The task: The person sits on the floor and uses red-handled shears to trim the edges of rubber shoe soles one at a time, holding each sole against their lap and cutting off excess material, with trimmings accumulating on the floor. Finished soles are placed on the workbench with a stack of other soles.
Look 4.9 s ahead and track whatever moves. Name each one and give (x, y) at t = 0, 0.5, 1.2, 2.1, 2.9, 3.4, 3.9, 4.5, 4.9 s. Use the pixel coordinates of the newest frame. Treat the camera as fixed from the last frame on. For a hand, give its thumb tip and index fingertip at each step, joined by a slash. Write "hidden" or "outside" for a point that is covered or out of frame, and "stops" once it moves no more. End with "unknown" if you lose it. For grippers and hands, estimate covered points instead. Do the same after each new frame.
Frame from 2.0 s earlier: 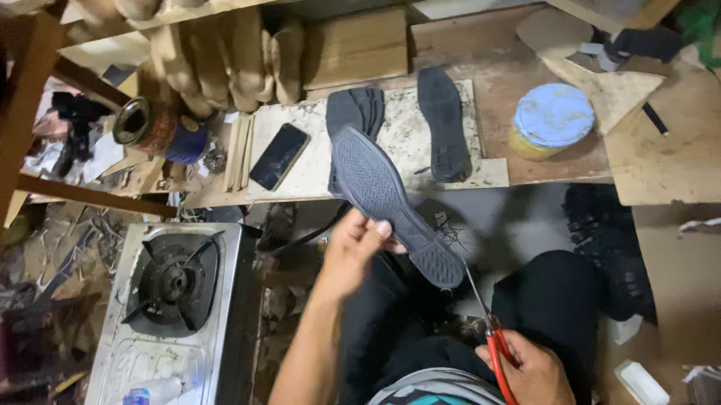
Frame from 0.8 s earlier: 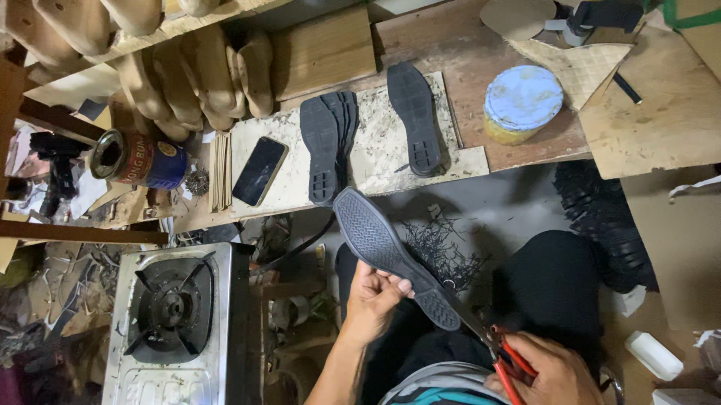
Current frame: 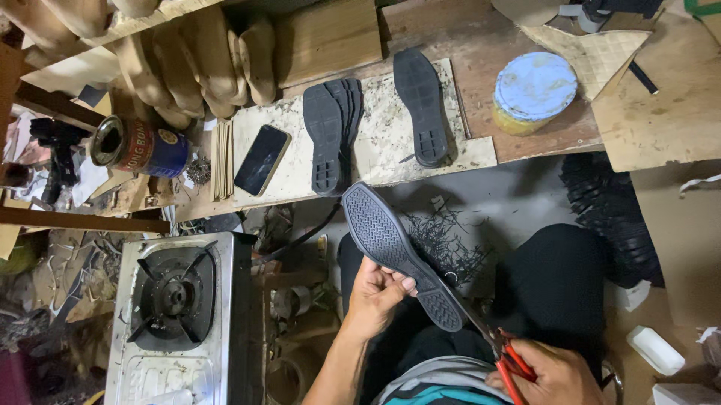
red-handled shears: (497, 345) (496, 343) (494, 342) (499, 333) (490, 319) (486, 325) (486, 320) (494, 321) (500, 321)
black rubber shoe sole: (401, 256) (417, 266) (436, 282) (448, 285) (443, 295) (443, 300) (443, 303) (439, 302) (437, 297)
left hand: (409, 282)/(399, 249) (424, 294)/(414, 254) (438, 293)/(429, 270) (450, 302)/(450, 268) (413, 277)/(411, 253) (416, 283)/(414, 259) (421, 286)/(419, 263) (422, 290)/(424, 264) (422, 290)/(425, 266)
right hand: (490, 375)/(498, 345) (490, 369)/(494, 340) (486, 372)/(492, 336) (493, 351)/(488, 335) (476, 351)/(495, 302) (474, 352)/(489, 313) (474, 346)/(487, 302) (482, 352)/(496, 304) (492, 351)/(506, 309)

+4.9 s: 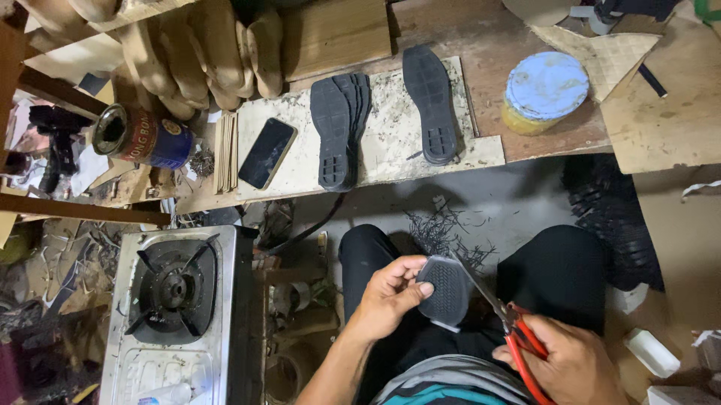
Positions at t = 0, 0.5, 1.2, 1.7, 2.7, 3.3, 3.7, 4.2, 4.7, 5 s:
red-handled shears: (506, 321) (509, 325) (512, 334) (514, 335) (520, 276) (510, 327) (502, 329) (504, 342) stops
black rubber shoe sole: (444, 296) (439, 303) (439, 305) (437, 310) (478, 300) (404, 258) (402, 262) stops
left hand: (429, 289)/(432, 264) (423, 299)/(436, 280) (424, 300)/(437, 280) (422, 304)/(437, 287) (458, 332)/(465, 320) (411, 270)/(404, 243) (408, 275)/(399, 251) (407, 280)/(400, 259) (414, 286)/(409, 261) (410, 284)/(406, 259)
right hand: (497, 351)/(512, 309) (507, 367)/(517, 317) (515, 380)/(522, 341) (517, 383)/(523, 337) (496, 308)/(504, 304) (502, 361)/(513, 331) (494, 363)/(508, 319) (501, 382)/(505, 336) (501, 373)/(511, 339) (499, 377)/(504, 339)

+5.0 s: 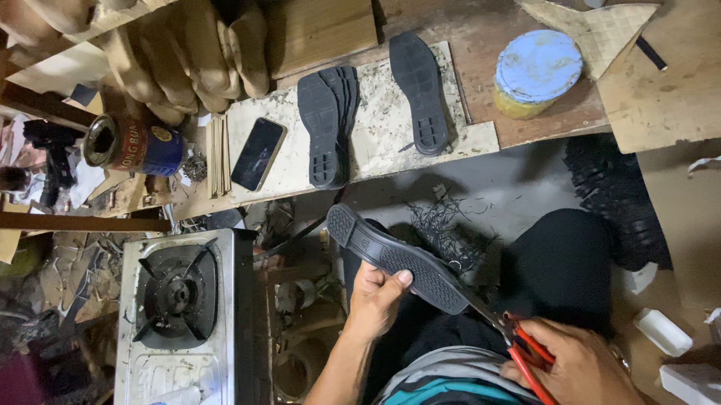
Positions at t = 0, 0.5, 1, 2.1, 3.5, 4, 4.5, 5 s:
red-handled shears: (506, 331) (509, 331) (501, 324) (490, 329) (486, 292) (478, 296) (518, 324) (508, 325)
black rubber shoe sole: (397, 259) (416, 274) (416, 269) (432, 282) (425, 271) (437, 292) (430, 296) (438, 303)
left hand: (408, 277)/(402, 252) (428, 300)/(427, 273) (416, 276)/(410, 243) (416, 276)/(423, 269) (400, 257)/(408, 243) (421, 281)/(428, 266) (417, 294)/(428, 272) (428, 303)/(442, 282)
right hand: (504, 367)/(508, 327) (505, 366)/(514, 336) (493, 359)/(504, 319) (481, 351)/(487, 340) (472, 326)/(493, 298) (464, 333)/(484, 289) (525, 375)/(521, 331) (510, 370)/(517, 323)

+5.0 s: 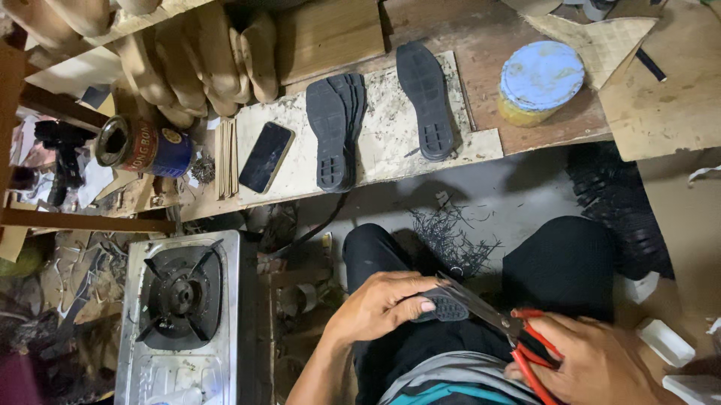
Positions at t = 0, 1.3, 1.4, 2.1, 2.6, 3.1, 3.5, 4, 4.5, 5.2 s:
red-handled shears: (510, 331) (492, 285) (500, 286) (525, 311) (525, 309) (524, 309) (523, 307) (523, 318) (510, 304) (481, 299)
black rubber shoe sole: (442, 306) (435, 303) (438, 302) (418, 65) (430, 91) (426, 98) stops
black rubber shoe sole: (328, 133) (328, 133) (328, 133) (328, 133) (328, 133) (333, 128) (323, 113) (420, 223) (433, 247) (430, 266)
left hand: (432, 306)/(446, 285) (399, 255)/(450, 271) (406, 255)/(448, 261) (437, 126)/(411, 119) (459, 139)/(436, 119) (354, 152)/(328, 141) (309, 175)/(320, 147) (429, 246)/(424, 225) (443, 272)/(440, 246) (420, 270)/(417, 244)
right hand: (513, 376)/(520, 329) (489, 315)/(510, 288) (498, 321)/(505, 302) (516, 341)/(517, 316) (512, 344)/(513, 317) (519, 335)/(511, 316) (514, 336)/(510, 318) (519, 348)/(519, 318) (506, 335)/(503, 310) (470, 330)/(489, 281)

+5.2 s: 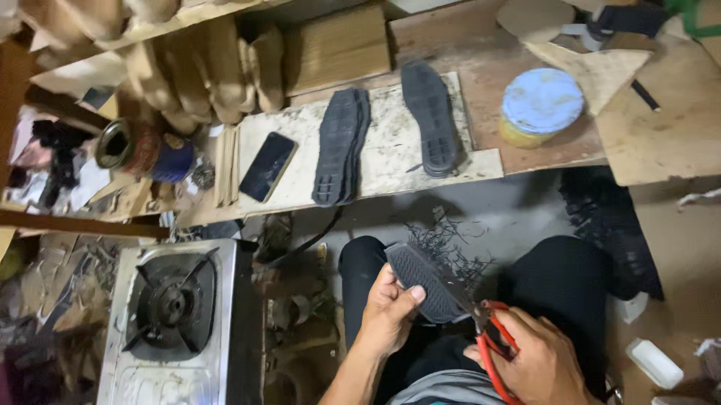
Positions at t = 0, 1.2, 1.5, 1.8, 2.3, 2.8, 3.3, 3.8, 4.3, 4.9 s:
red-handled shears: (480, 321) (484, 327) (497, 326) (508, 334) (505, 337) (507, 324) (514, 303) (500, 345) (495, 354) (493, 355)
black rubber shoe sole: (431, 287) (440, 309) (434, 302) (431, 305) (431, 315) (453, 340) (467, 322) (397, 275) (391, 280) (393, 282)
left hand: (420, 290)/(418, 263) (428, 308)/(432, 282) (424, 300)/(432, 283) (422, 299)/(430, 284) (422, 310)/(432, 298) (447, 337)/(461, 321) (441, 326)/(467, 312) (397, 283)/(388, 257) (400, 293)/(391, 264) (400, 295)/(392, 269)
right hand: (468, 352)/(488, 302) (474, 358)/(487, 313) (488, 356)/(498, 314) (500, 369)/(511, 342) (506, 379)/(513, 336) (496, 360)/(510, 329) (490, 344)/(485, 322) (488, 376)/(503, 333) (492, 393)/(500, 346) (483, 392)/(495, 346)

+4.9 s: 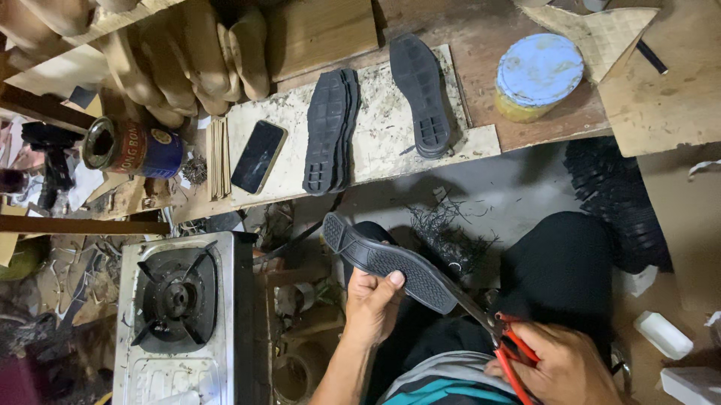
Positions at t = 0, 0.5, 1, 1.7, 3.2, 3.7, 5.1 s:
red-handled shears: (497, 332) (499, 333) (490, 321) (499, 332) (480, 325) (485, 337) (515, 343)
black rubber shoe sole: (390, 262) (387, 262) (411, 273) (411, 275) (432, 295) (435, 296) (415, 308)
left hand: (398, 275)/(390, 249) (398, 276)/(389, 250) (420, 292)/(415, 266) (424, 302)/(419, 257) (427, 294)/(422, 281) (407, 278)/(413, 259) (416, 317)/(425, 287)
right hand: (487, 369)/(498, 322) (495, 368)/(503, 343) (481, 360)/(493, 318) (500, 371)/(505, 341) (468, 357)/(481, 319) (475, 357)/(490, 351) (534, 393)/(521, 372)

